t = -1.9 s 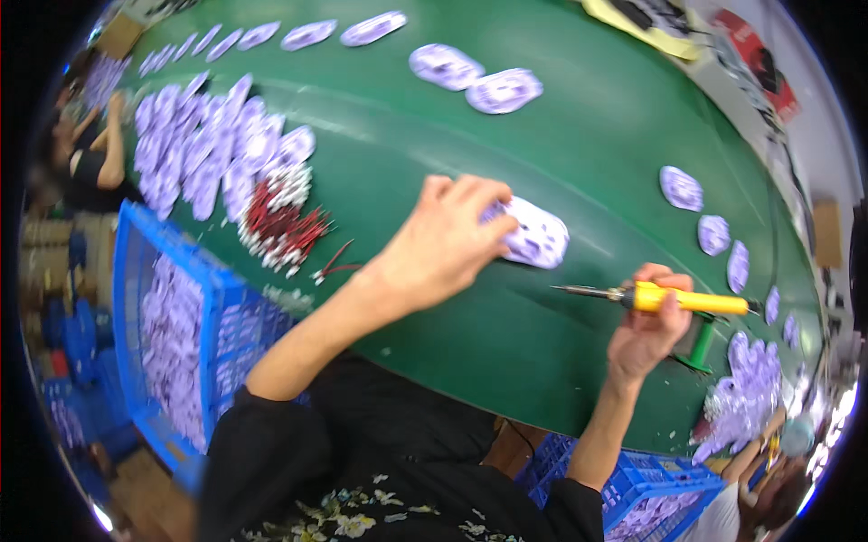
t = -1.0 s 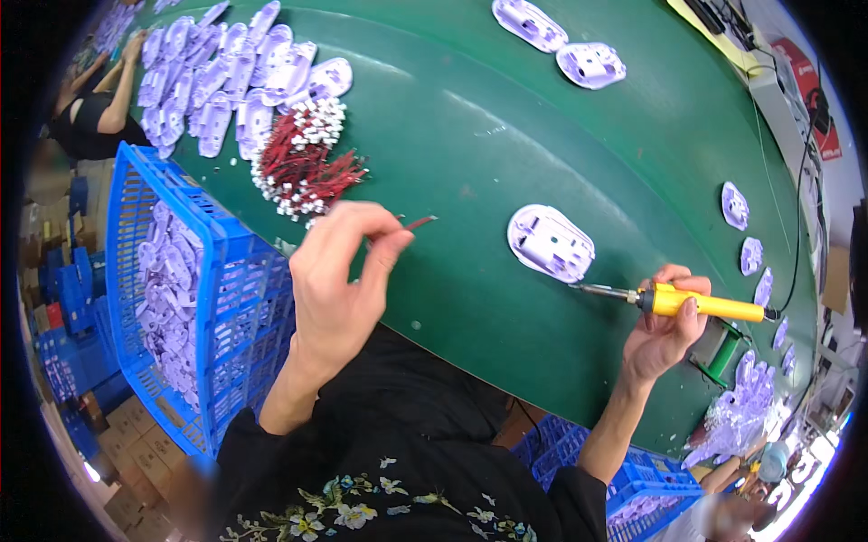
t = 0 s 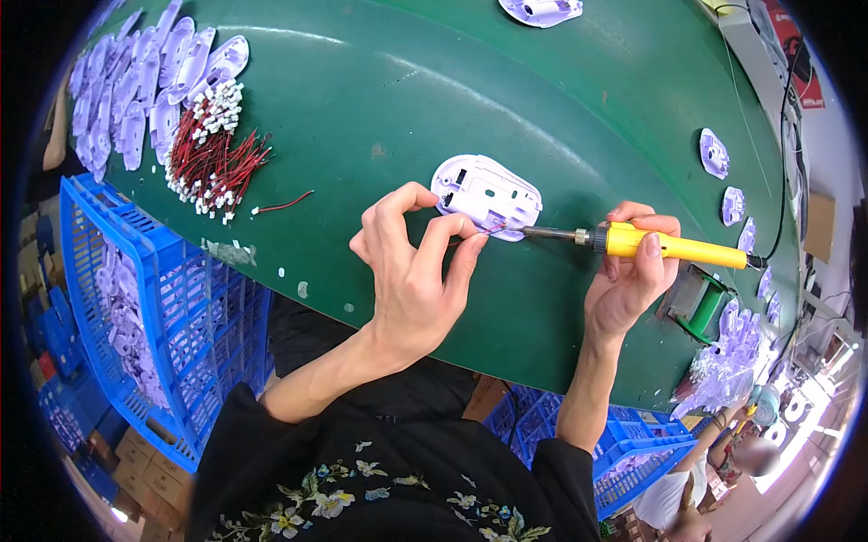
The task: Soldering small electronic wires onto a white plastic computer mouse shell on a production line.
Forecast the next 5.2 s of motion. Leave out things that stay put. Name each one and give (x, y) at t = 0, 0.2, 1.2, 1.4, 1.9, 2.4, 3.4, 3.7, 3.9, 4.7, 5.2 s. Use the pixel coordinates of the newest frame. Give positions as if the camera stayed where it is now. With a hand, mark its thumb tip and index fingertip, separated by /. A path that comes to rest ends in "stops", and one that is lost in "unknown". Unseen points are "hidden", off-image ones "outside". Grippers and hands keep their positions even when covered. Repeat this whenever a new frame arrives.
white plastic mouse shell: (487, 196) (486, 197) (487, 196) (487, 196) (486, 195) (487, 195) (487, 195) (487, 196) (487, 195) (521, 231) (523, 253)
red and black wire with white plug: (483, 233) (481, 233) (480, 232) (481, 232) (482, 232) (482, 231) (483, 231) (482, 231) (482, 231) (503, 258) (494, 236)
right hand: (647, 234)/(639, 220) (640, 232)/(638, 219) (643, 239)/(641, 221) (643, 239)/(642, 221) (663, 241)/(642, 224) (667, 240)/(642, 222) (654, 237)/(638, 221) unknown

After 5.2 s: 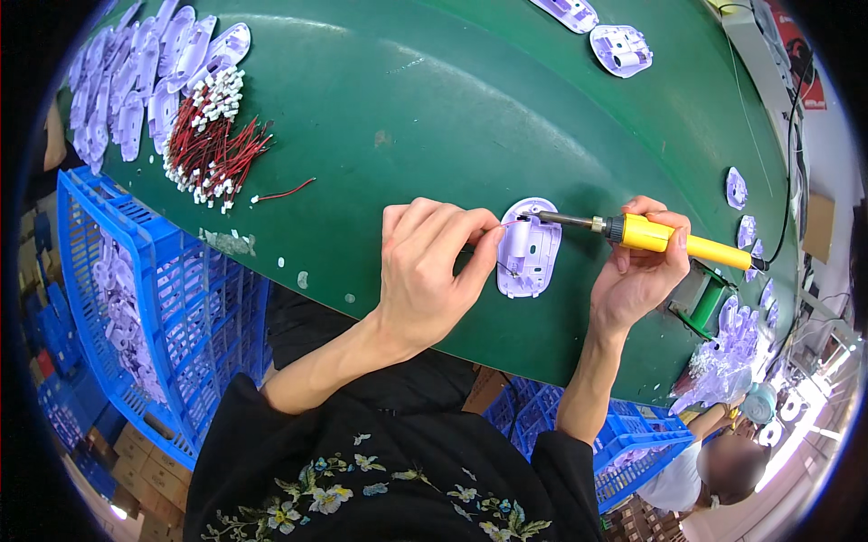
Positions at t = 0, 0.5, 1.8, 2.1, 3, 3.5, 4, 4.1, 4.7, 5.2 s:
yellow soldering iron: (646, 233) (644, 231) (643, 235) (652, 234) (676, 252) (672, 242) (668, 242) (666, 249) (643, 226) (641, 223)
white plastic mouse shell: hidden hidden hidden hidden outside outside (535, 31) (523, 137) (491, 185) (491, 185)
red and black wire with white plug: (286, 194) (286, 194) (286, 194) (286, 194) (286, 194) (286, 194) (286, 194) (286, 194) (279, 197) (423, 233)
left hand: (489, 230)/(488, 230) (490, 224)/(485, 227) (493, 222)/(487, 225) (493, 222)/(486, 226) (77, 304)/(73, 308) (544, 25)/outside (503, 54)/(508, 29) (483, 151)/(504, 122) (270, 200)/(262, 190) (409, 236)/(412, 230)
right hand: (684, 229)/(653, 214) (663, 222)/(652, 215) (659, 226)/(652, 214) (670, 227)/(660, 214) (679, 244)/(672, 230) (666, 228)/(661, 220) (675, 236)/(659, 225) (689, 238)/(665, 224) (668, 214)/(641, 206) (647, 207)/(638, 204)

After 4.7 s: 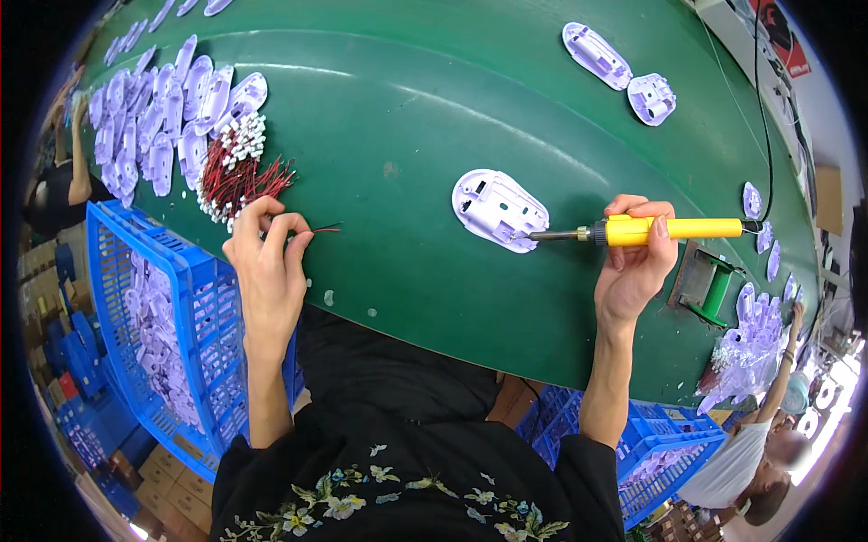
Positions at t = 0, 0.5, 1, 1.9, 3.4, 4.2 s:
yellow soldering iron: (640, 230) (638, 228) (635, 231) (636, 233) (643, 242) (622, 227)
white plastic mouse shell: (499, 210) (499, 210) (499, 210) (499, 210) (505, 246) (490, 259)
red and black wire with white plug: (311, 232) (443, 257) (480, 255) (486, 254) (499, 309) (472, 257)
left hand: (302, 235)/(294, 226) (430, 260)/(433, 255) (470, 258)/(469, 255) (479, 264)/(474, 251) (477, 317)/(492, 305) (461, 265)/(464, 255)
right hand: (661, 216)/(636, 212) (640, 212)/(634, 211) (634, 215)/(630, 212) (640, 222)/(637, 215) (657, 232)/(647, 217) (653, 212)/(619, 206)

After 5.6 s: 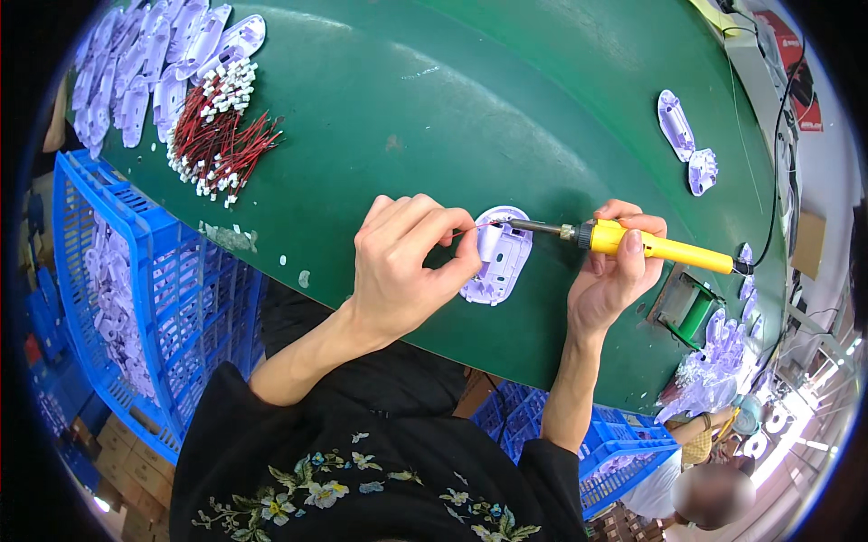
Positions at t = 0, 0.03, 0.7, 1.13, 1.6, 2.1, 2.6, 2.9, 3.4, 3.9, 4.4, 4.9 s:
yellow soldering iron: (624, 240) (624, 241) (625, 241) (624, 242) (629, 245) (643, 250) (654, 266) (651, 253) (651, 261) (647, 266) (638, 256) (636, 251)
white plastic mouse shell: hidden hidden hidden hidden hidden hidden outside outside (564, 27) (476, 193) stops
red and black wire with white plug: (472, 228) (473, 228) hidden hidden hidden (443, 236) hidden hidden hidden hidden hidden hidden
red and black wire with white plug: hidden hidden hidden hidden hidden hidden hidden hidden hidden hidden (243, 152) (426, 233)
right hand: (628, 229)/(629, 220) (627, 229)/(629, 221) (627, 230)/(630, 221) (627, 230)/(630, 220) (633, 236)/(634, 224) (656, 243)/(650, 229) (670, 261)/(653, 246) (664, 246)/(648, 236) (651, 257)/(646, 239) (669, 266)/(655, 244) (659, 254)/(648, 235) (654, 250)/(643, 228)

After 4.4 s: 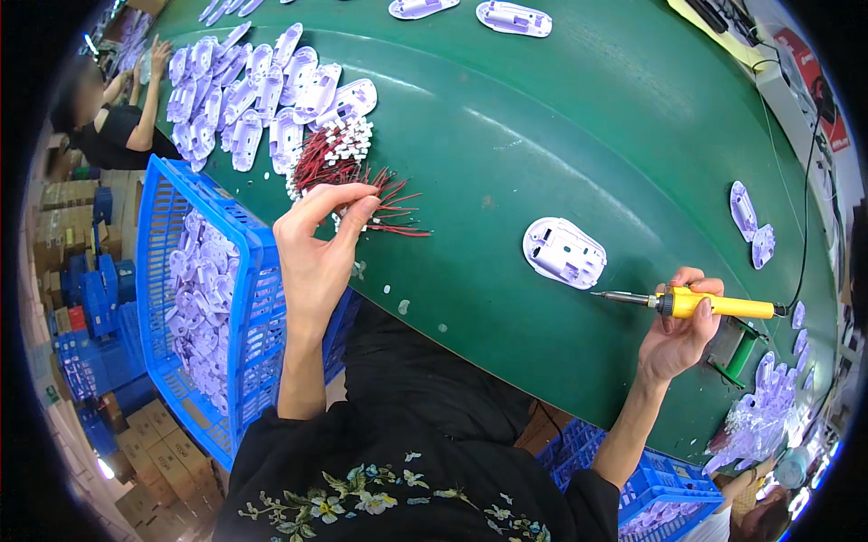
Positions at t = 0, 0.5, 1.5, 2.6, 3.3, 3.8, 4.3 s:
yellow soldering iron: (689, 304) (687, 299) (683, 291) (682, 288) (678, 287) stops
red and black wire with white plug: (380, 201) (525, 283) (543, 284) stops
left hand: (370, 202)/(367, 195) (510, 285)/(513, 279) (538, 293)/(536, 279) stops
right hand: (705, 300)/(698, 285) (700, 297)/(693, 279) (699, 288)/(689, 273) (705, 282)/(688, 271) (712, 280)/(686, 268) (701, 281)/(683, 268) (698, 279)/(683, 268)

